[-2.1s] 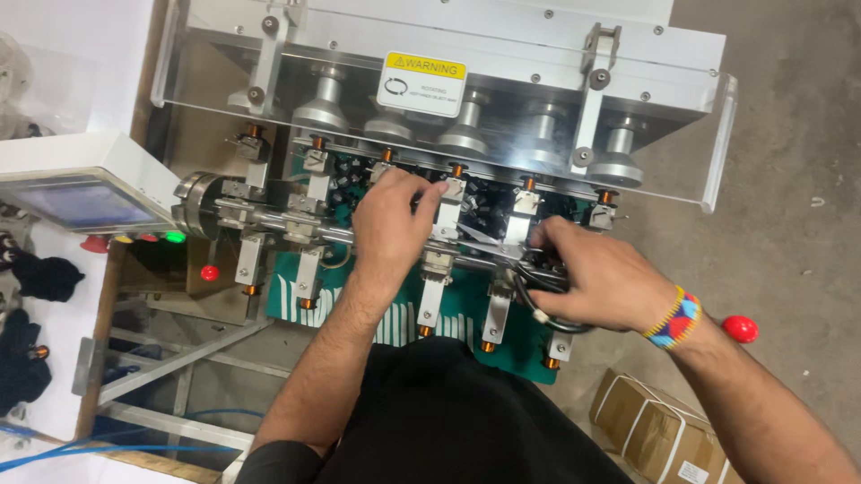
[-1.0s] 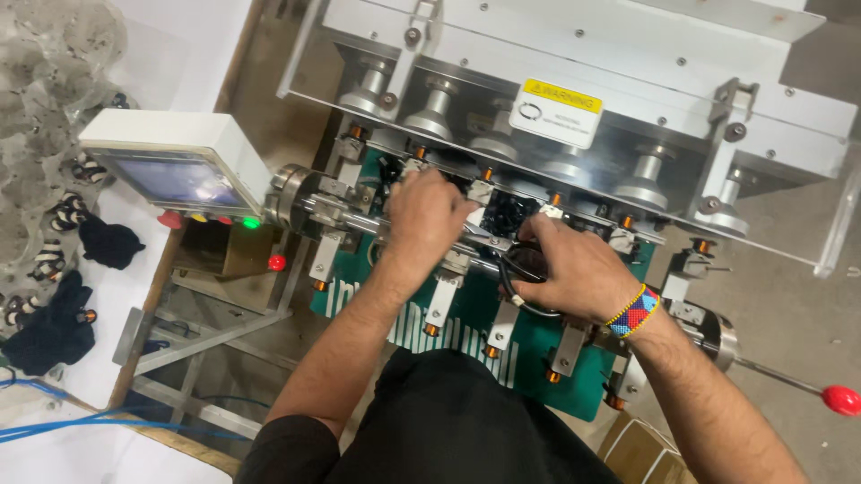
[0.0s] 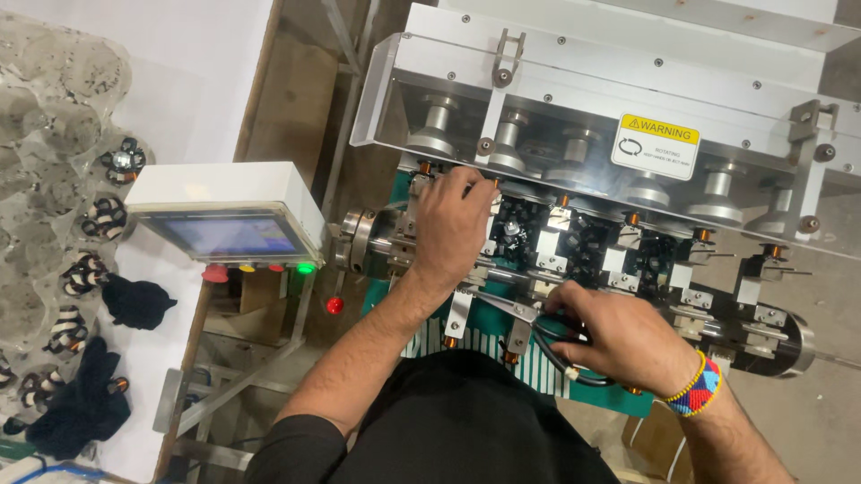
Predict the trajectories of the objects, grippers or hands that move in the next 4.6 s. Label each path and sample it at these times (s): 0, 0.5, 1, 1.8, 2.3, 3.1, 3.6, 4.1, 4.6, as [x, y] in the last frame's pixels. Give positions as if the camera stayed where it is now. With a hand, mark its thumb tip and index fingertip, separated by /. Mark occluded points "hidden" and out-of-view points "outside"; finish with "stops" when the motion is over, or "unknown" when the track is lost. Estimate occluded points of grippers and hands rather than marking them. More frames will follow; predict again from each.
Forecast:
black-handled scissors: [545, 327] [539, 339] [451, 258] [629, 304] stops
black bobbin with copper winding: [695, 404] [695, 404] [695, 404] [695, 404] [695, 404] [695, 404] [685, 400] [618, 480] [542, 447]
left hand: [493, 198]/[488, 196] [514, 232]/[506, 231] [416, 186]/[408, 185] [442, 192]/[437, 196] [593, 225]/[587, 225] [670, 396]/[661, 393] [622, 407]/[615, 398] [561, 447]/[582, 424] [517, 428]/[528, 406]
right hand: [557, 349]/[551, 301] [548, 366]/[545, 314] [465, 284]/[473, 246] [598, 323]/[613, 314] [591, 386]/[591, 370] [669, 407]/[664, 389] [657, 376]/[635, 387] [589, 422]/[581, 465] [567, 447]/[560, 439]

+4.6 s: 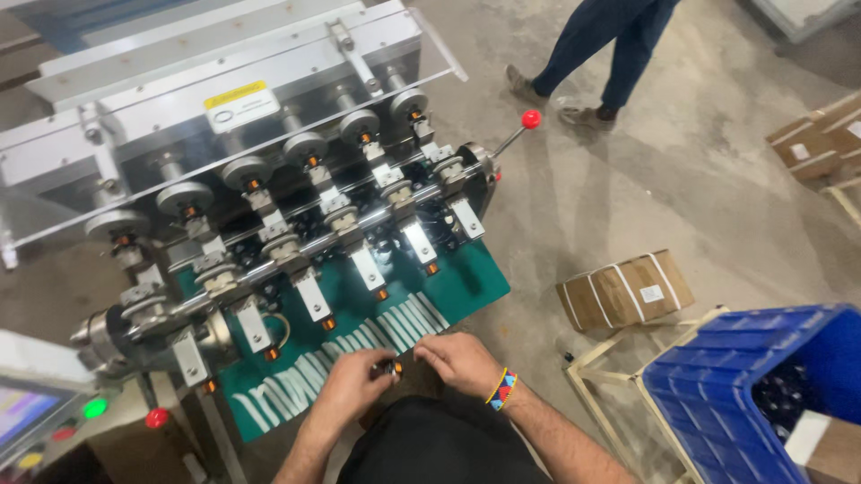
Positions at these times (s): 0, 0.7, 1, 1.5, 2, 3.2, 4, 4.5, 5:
black bobbin with copper winding: [390, 367] [431, 305] [396, 329] [387, 348] [387, 345] [396, 356] [465, 298] [459, 286] [453, 273]
black bobbin with copper winding: [432, 269] [432, 269] [432, 269] [432, 269] [432, 269] [432, 269] [432, 269] [432, 269] [400, 350]
white tape strip: hidden hidden [417, 313] [417, 313] [415, 376] [409, 353] hidden hidden hidden
left hand: [395, 378]/[394, 356] [431, 321]/[420, 300] [401, 340]/[386, 328] [393, 360]/[379, 346] [389, 370]/[387, 343] [400, 373]/[393, 334] [428, 249]/[415, 244] [410, 303]/[410, 303] [401, 368]/[400, 334]
right hand: [422, 353]/[420, 354] [443, 341]/[449, 343] [428, 331]/[423, 308] [419, 326]/[417, 324] [401, 354]/[394, 338] [404, 347]/[405, 344] [460, 297]/[456, 289] [439, 283]/[423, 282] [414, 332]/[428, 361]

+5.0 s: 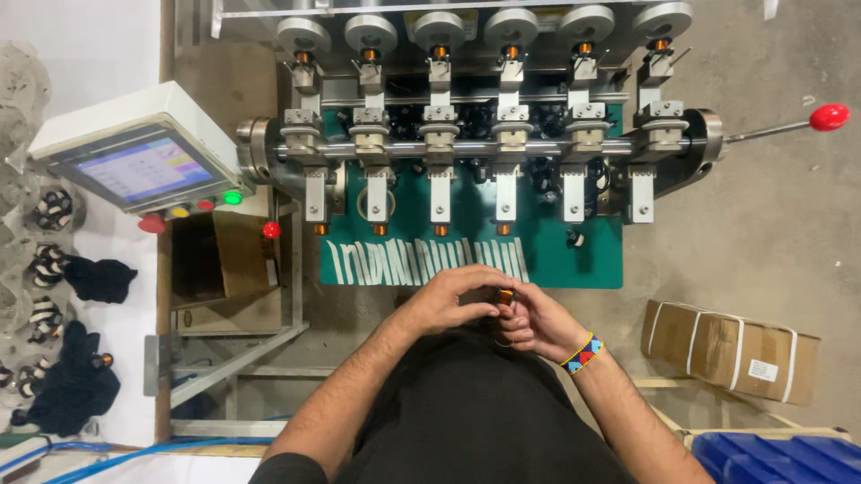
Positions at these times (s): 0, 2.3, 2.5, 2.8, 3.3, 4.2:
black bobbin with copper winding: [504, 296] hidden hidden [436, 270] [458, 266] [521, 253]
white tape strip: [521, 258] hidden hidden hidden [498, 286] [543, 269]
right hand: [516, 281]/[516, 315] [514, 230]/[519, 224] [521, 226]/[535, 214] [525, 237]/[530, 234] [494, 275]/[499, 261] [553, 272]/[541, 272]

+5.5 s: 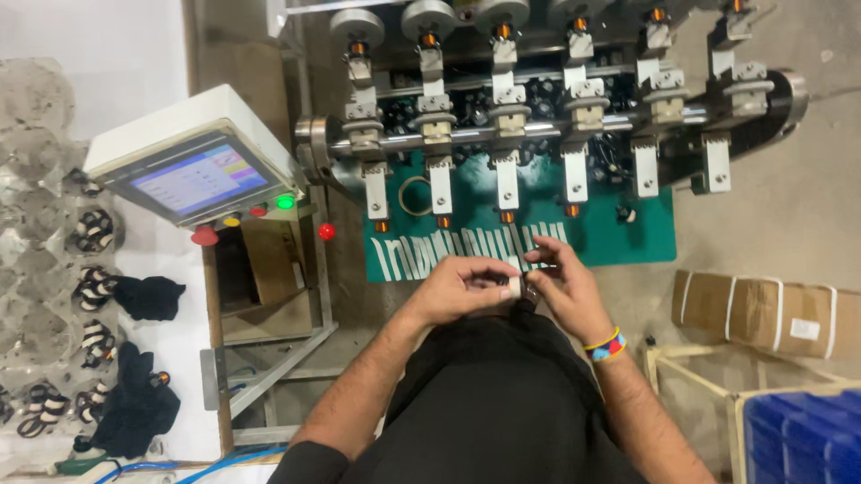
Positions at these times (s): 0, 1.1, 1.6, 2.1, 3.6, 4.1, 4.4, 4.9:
black bobbin with copper winding: [518, 286] [579, 272] [616, 221] [622, 230] stops
black bobbin with copper winding: [573, 210] [573, 210] [573, 210] [573, 210] [557, 248] [524, 277] [543, 259] [519, 265]
white tape strip: hidden [568, 245] [568, 245] [568, 245] [568, 245] [565, 250] [552, 290] [531, 289]
left hand: [502, 291]/[515, 271] [561, 271]/[555, 276] [569, 183]/[551, 167] [525, 227]/[523, 225] [548, 260]/[541, 236] [522, 289]/[507, 268] [539, 271]/[530, 241] [518, 280]/[522, 256]
right hand: [530, 274]/[533, 245] [588, 278]/[584, 260] [600, 234]/[605, 220] [568, 218]/[547, 211] [544, 293]/[538, 296] [549, 229]/[553, 225] [557, 284]/[551, 269] [531, 304]/[525, 310]

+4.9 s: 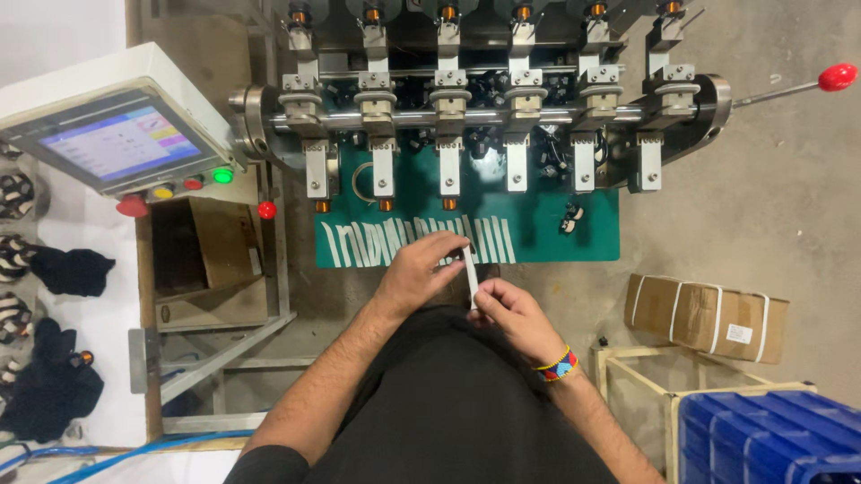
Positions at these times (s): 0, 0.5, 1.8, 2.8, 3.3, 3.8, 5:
black bobbin with copper winding: [457, 250] [456, 276] [541, 227] [542, 214] stops
black bobbin with copper winding: [449, 203] [449, 203] hidden [451, 269] [464, 248] [492, 232] [439, 247]
white tape strip: [471, 276] [452, 277] hidden hidden hidden hidden hidden
white tape strip: [507, 239] [507, 239] [507, 239] [507, 239] [507, 239] [507, 239] [460, 266]
left hand: [461, 267]/[464, 243] [443, 276]/[459, 268] [447, 164]/[430, 156] [440, 284]/[457, 255] [459, 263]/[471, 239] [485, 245]/[481, 222] [449, 260]/[449, 235]
right hand: [474, 293]/[469, 298] [472, 269]/[473, 252] [531, 231]/[534, 219] [467, 251]/[466, 288] [487, 269]/[467, 292] [482, 270]/[483, 277] [470, 287]/[466, 292]

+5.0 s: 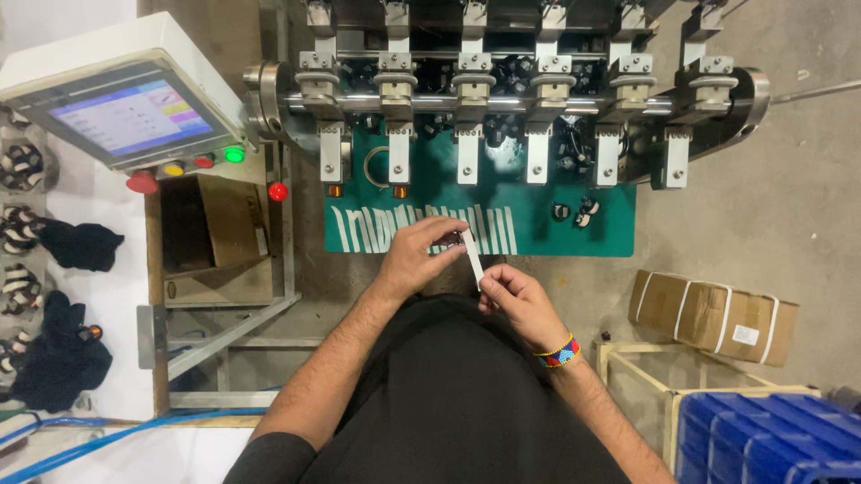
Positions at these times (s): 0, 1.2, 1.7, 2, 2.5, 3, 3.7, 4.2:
black bobbin with copper winding: [453, 237] [503, 251] [550, 231] [551, 214] stops
black bobbin with copper winding: [400, 191] [400, 191] [400, 191] [400, 191] [398, 210] [400, 268] [471, 207] [544, 244]
left hand: [461, 250]/[463, 224] [507, 262]/[499, 246] [396, 166]/[377, 160] [363, 186]/[361, 179] [413, 230]/[410, 224] [412, 279]/[427, 249] [462, 218]/[458, 190] [507, 262]/[500, 240]
right hand: [482, 279]/[476, 283] [520, 255]/[512, 243] [540, 238]/[553, 222] [510, 229]/[515, 221] [426, 196]/[419, 214] [442, 247]/[436, 281] [516, 267]/[502, 285] [537, 247]/[538, 258]

